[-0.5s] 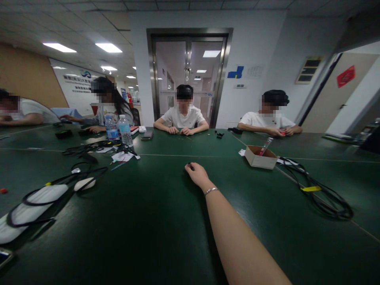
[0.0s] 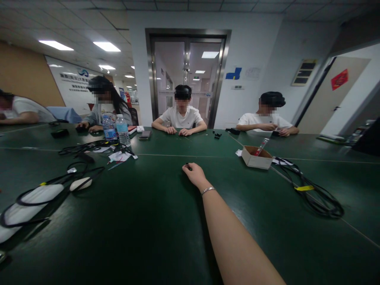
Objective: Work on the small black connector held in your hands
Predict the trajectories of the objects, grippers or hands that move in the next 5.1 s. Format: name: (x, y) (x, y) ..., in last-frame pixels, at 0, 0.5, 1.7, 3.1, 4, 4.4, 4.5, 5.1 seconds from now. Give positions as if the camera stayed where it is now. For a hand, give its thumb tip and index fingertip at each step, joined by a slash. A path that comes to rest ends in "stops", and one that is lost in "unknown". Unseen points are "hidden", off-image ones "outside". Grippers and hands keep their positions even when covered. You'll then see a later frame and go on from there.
right hand: (183, 167)/(183, 169) (183, 170)/(184, 169) (187, 172)/(185, 166) (190, 169)/(188, 163) stops

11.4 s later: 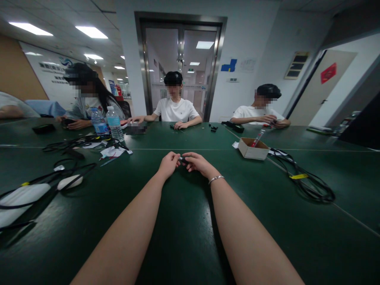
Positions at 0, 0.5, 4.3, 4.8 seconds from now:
left hand: (180, 154)/(179, 159) (181, 157)/(181, 154) (186, 163)/(186, 163) (181, 156)/(179, 156)

